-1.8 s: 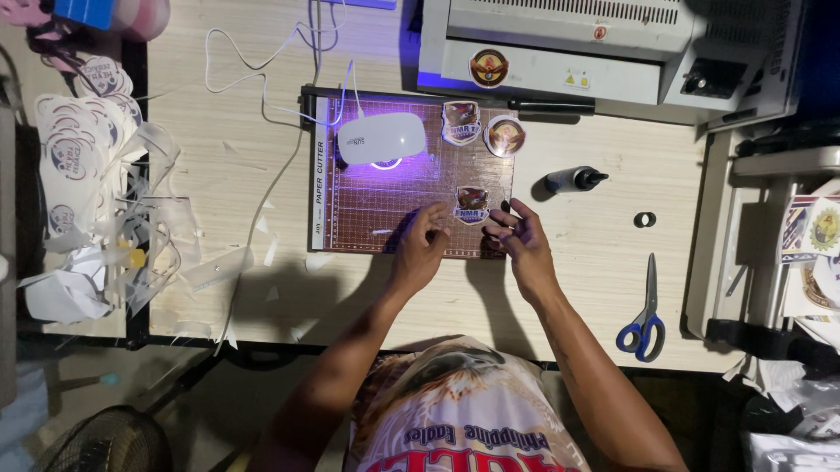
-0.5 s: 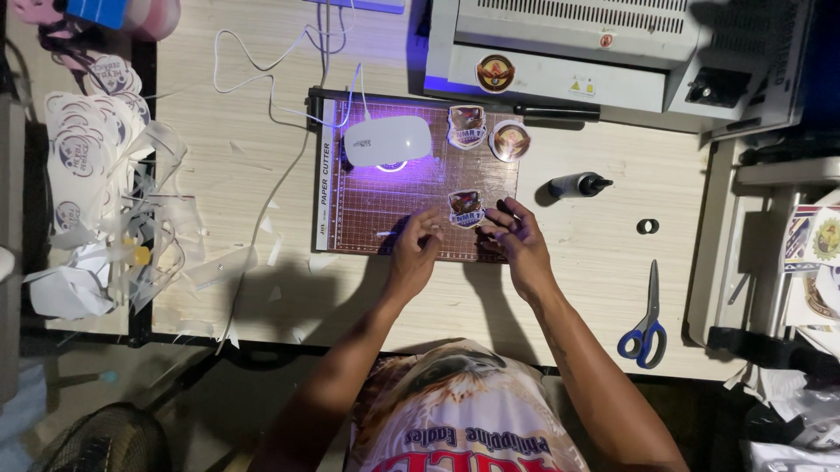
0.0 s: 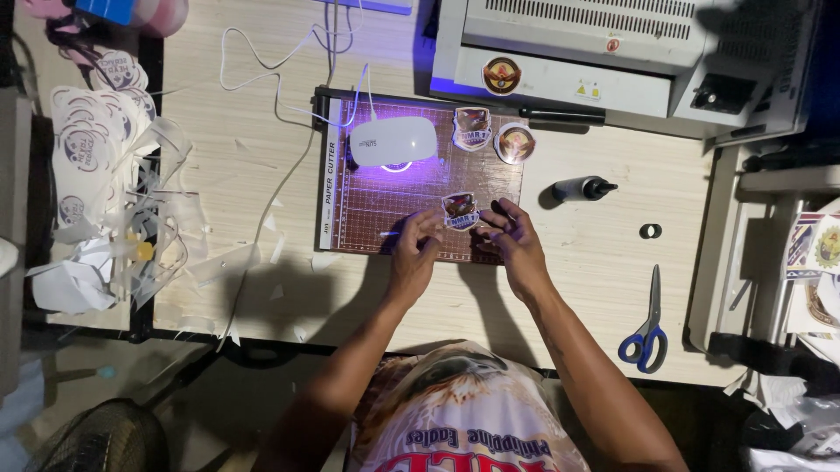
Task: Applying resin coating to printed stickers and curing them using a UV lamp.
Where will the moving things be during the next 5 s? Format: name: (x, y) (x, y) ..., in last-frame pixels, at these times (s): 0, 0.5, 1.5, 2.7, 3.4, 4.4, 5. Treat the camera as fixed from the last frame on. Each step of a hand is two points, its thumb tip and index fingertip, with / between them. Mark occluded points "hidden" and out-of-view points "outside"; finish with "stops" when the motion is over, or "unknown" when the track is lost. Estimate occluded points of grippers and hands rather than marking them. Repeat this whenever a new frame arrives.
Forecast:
shield-shaped printed sticker: (459, 211) (436, 208) (419, 201) (397, 195) (380, 195) (373, 201) (367, 202)
left hand: (440, 238)/(435, 211) (412, 236)/(404, 211) (407, 237)/(397, 209) (379, 235)/(364, 210) (366, 233)/(350, 211) (364, 230)/(346, 202) (355, 234)/(338, 208)
right hand: (494, 233)/(500, 202) (468, 231)/(473, 200) (451, 219)/(455, 190) (429, 208)/(430, 180) (407, 209)/(413, 182) (400, 216)/(402, 189) (419, 223)/(424, 193)

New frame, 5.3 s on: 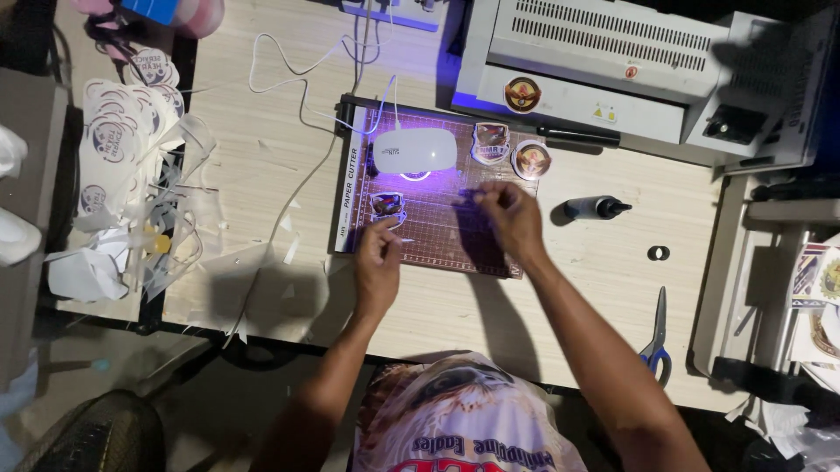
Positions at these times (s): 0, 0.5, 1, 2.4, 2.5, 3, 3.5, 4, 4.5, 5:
shield-shaped printed sticker: (491, 142) (491, 142) (490, 143) (494, 243) (495, 242) (496, 237) (493, 237) (498, 243) (503, 235) (499, 228)
left hand: (397, 241)/(394, 219) (422, 247)/(422, 239) (424, 250)/(425, 241) (471, 222)/(479, 226) (471, 221)/(482, 225) (480, 224)/(485, 229) (473, 219)/(480, 224) (478, 222)/(494, 226) (480, 235)/(483, 238) (475, 227)/(485, 229)
right hand: (485, 195)/(482, 191) (489, 157)/(495, 114) (490, 149)/(498, 127) (516, 246)/(508, 251) (518, 245)/(510, 251) (520, 242)/(511, 246) (531, 234)/(512, 233) (523, 226)/(503, 229) (534, 224)/(517, 229) (520, 239)/(512, 242)

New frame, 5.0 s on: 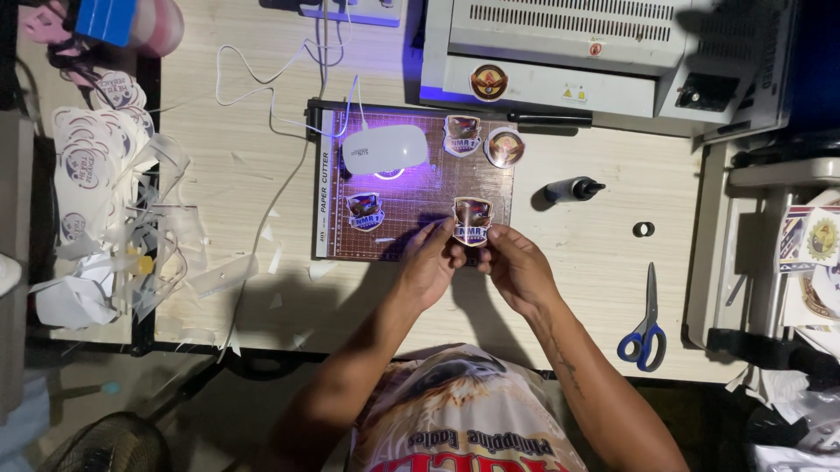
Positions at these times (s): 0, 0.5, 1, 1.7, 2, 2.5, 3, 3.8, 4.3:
shield-shaped printed sticker: (471, 222) (489, 204) (471, 204) stops
black resin bottle: (572, 190) (572, 190) (572, 190) (572, 190) (572, 190) (574, 192) (529, 245) (610, 240) (599, 229)
left hand: (448, 223)/(459, 223) (436, 225)/(443, 224) (433, 243)/(435, 239) (435, 244)/(435, 240) (439, 243)/(435, 238) (437, 241)/(430, 247) (523, 242)/(516, 203) (547, 233)/(554, 223) (551, 232)/(555, 217)
right hand: (494, 230)/(487, 234) (509, 214)/(502, 215) (491, 209)/(489, 209) (489, 215)/(493, 205) (507, 224)/(512, 215) (552, 199)/(584, 174) (517, 252)/(528, 223) (583, 248)/(596, 236) (576, 250)/(596, 221)

